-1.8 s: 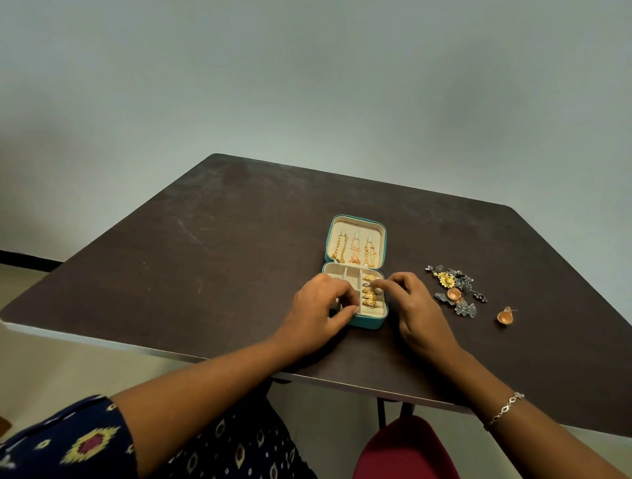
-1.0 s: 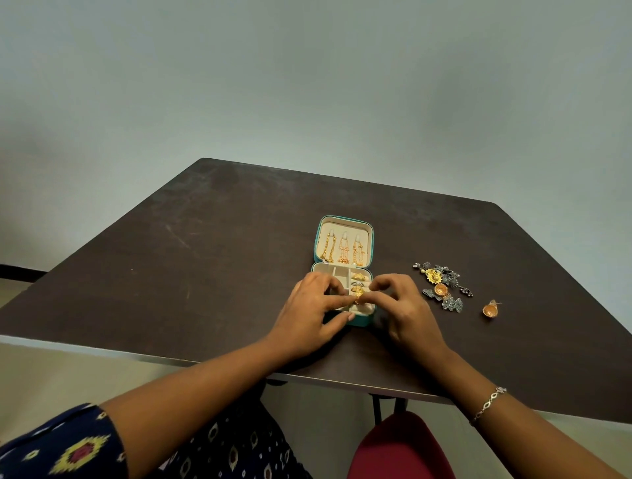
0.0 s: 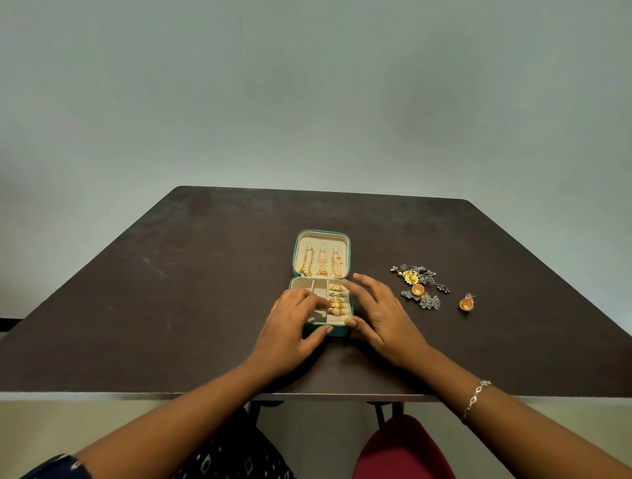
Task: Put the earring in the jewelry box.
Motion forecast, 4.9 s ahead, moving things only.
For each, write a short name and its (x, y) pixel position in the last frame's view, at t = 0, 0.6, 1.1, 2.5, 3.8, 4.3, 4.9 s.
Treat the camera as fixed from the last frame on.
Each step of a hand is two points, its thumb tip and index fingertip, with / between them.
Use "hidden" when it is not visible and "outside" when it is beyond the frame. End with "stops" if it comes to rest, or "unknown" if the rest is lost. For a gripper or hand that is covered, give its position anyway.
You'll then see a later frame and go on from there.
gold bell-shaped earring: (418, 289) (418, 289) (418, 289) hidden (407, 270) stops
left hand: (333, 324)/(331, 303) (337, 326)/(331, 302) (391, 343)/(385, 314) (412, 271)/(415, 271) (409, 265)/(413, 258) (410, 266)/(407, 241) (415, 270)/(420, 264)
right hand: (346, 315)/(342, 276) (451, 299)/(451, 279) (459, 309)/(466, 286) (477, 289)/(477, 290) (470, 285)/(471, 282) (463, 290)/(464, 282) (461, 290)/(467, 279)

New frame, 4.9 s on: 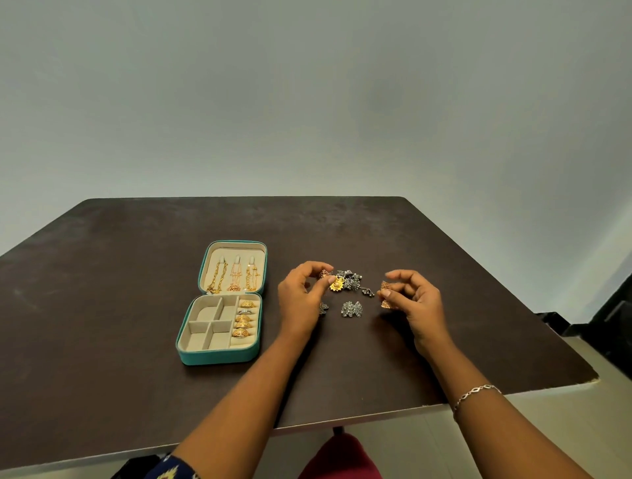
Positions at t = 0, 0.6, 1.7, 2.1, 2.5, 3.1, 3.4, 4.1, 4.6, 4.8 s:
gold bell-shaped earring: (386, 299) hidden (345, 305) (319, 296) (216, 303) (196, 313) stops
gold bell-shaped earring: (324, 278) hidden (320, 308) (225, 303) (151, 304) (154, 322) (152, 325) (156, 328) (197, 297) (198, 303)
left hand: (332, 276)/(334, 269) (359, 293)/(365, 286) (321, 293)/(331, 277) (227, 283)/(240, 270) (152, 285)/(157, 278) (159, 316)/(158, 302) (158, 313)/(157, 303) (158, 310)/(151, 278) (174, 316)/(174, 303) (186, 320)/(190, 298)
right hand: (381, 293)/(385, 280) (360, 291)/(365, 291) (349, 303)/(345, 291) (347, 248)/(320, 274) (246, 252)/(221, 277) (198, 303)/(195, 293) (195, 299)/(192, 296) (165, 309)/(159, 303) (209, 290)/(197, 288) (209, 292)/(204, 290)

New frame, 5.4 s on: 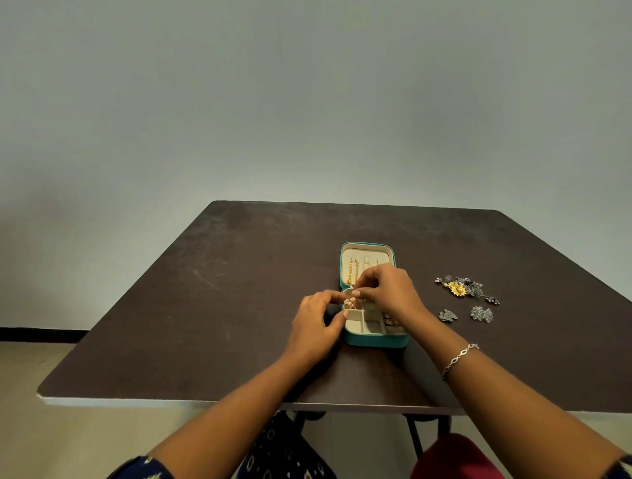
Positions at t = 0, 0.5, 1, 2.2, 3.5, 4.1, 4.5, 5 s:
silver earring: (447, 316) (447, 316) (447, 316) (447, 316) (450, 321) (450, 320) (453, 321) (459, 336)
left hand: (347, 307)/(348, 293) (347, 307)/(348, 293) (346, 308)/(346, 293) (444, 320)/(453, 304) (447, 302)/(458, 312) (454, 317)/(455, 303) (452, 318)/(462, 308) (452, 329)/(479, 321)
right hand: (353, 292)/(354, 288) (360, 298)/(355, 297) (380, 292)/(358, 296) (482, 315)/(474, 298) (487, 310)/(477, 306) (484, 310)/(473, 305) (493, 299)/(473, 301) (494, 308)/(472, 313)

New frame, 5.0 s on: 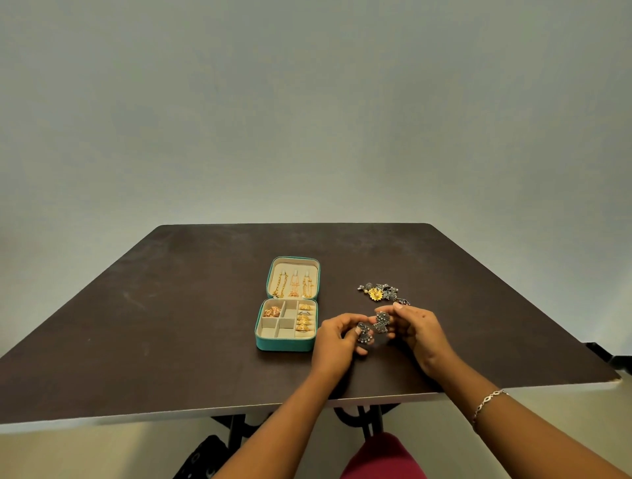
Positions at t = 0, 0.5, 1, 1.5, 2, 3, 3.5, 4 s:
silver earring: (381, 322) (348, 326) (266, 313) (267, 328) (267, 331) stops
silver earring: (365, 334) (304, 308) (234, 327) (239, 336) (240, 337) (268, 324) (268, 329) (268, 330)
left hand: (358, 328)/(375, 317) (298, 304)/(308, 291) (223, 325)/(234, 311) (231, 330)/(240, 314) (233, 330)/(241, 319) (245, 335)/(253, 326) (249, 336)/(258, 327) (250, 330)/(252, 316)
right hand: (393, 306)/(374, 312) (351, 313)/(341, 312) (270, 308)/(263, 302) (273, 316)/(264, 316) (272, 322)/(264, 320) (267, 312)/(266, 313) (266, 315)/(269, 319) (296, 308)/(302, 312)

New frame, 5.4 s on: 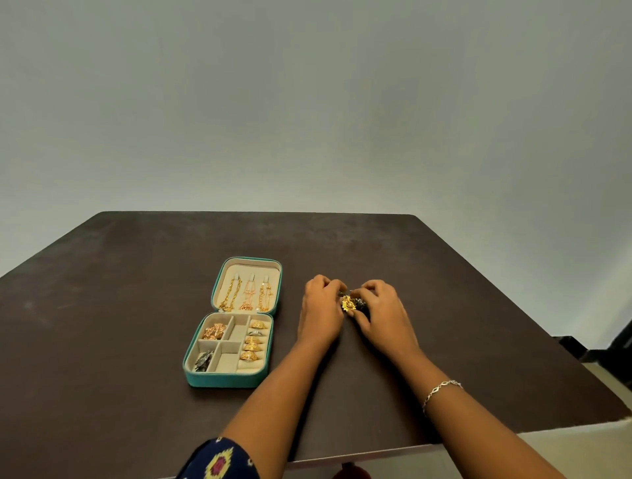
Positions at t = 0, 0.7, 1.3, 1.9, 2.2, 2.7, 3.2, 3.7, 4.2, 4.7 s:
gold flower earring with green beads: (350, 306) (349, 303) (358, 296) (354, 298) (361, 296) (366, 297) (369, 299) (363, 299) (365, 301) (365, 320)
gold flower earring with green beads: (345, 300) (345, 299) (342, 291) (348, 296) (350, 295) (355, 300) (363, 299) (354, 302) (344, 302) (335, 334)
left hand: (340, 294)/(344, 287) (340, 289)/(344, 289) (336, 281)/(341, 281) (345, 284)/(351, 286) (349, 292)/(350, 284) (351, 294)/(361, 289) (360, 298)/(362, 297) (356, 296)/(357, 295) (346, 302)/(351, 292) (339, 332)/(344, 324)
right hand: (351, 308)/(352, 293) (357, 301)/(355, 297) (364, 294)/(362, 295) (359, 298)/(353, 297) (367, 290)/(362, 293) (366, 286)/(368, 293) (370, 281)/(366, 299) (360, 297)/(356, 285) (365, 297)/(360, 286) (365, 320)/(361, 309)

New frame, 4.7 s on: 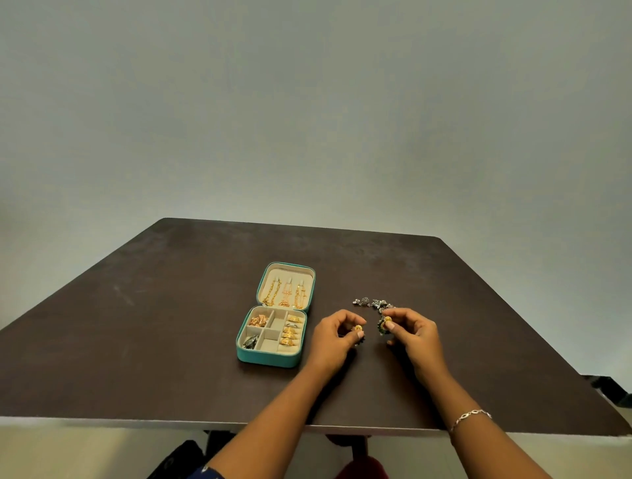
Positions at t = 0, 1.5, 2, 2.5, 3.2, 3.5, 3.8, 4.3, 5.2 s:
gold flower earring with green beads: (385, 324) (270, 328) (267, 344) stops
gold flower earring with green beads: (358, 333) (231, 340) (230, 343) (228, 343) (266, 340) (272, 342) stops
left hand: (362, 332)/(366, 325) (229, 339)/(239, 329) (232, 343)/(230, 322) (230, 344)/(229, 315) (236, 344)/(243, 318) (237, 345)/(245, 323) (235, 345)/(244, 322) (242, 356)/(252, 326) (375, 345)/(368, 318)
right hand: (385, 324)/(382, 314) (269, 327)/(264, 319) (266, 337)/(265, 335) (226, 341)/(226, 330) (270, 319)/(259, 318) (268, 331)/(260, 331) (258, 337)/(248, 335) (335, 356)/(333, 356) (399, 332)/(405, 321)

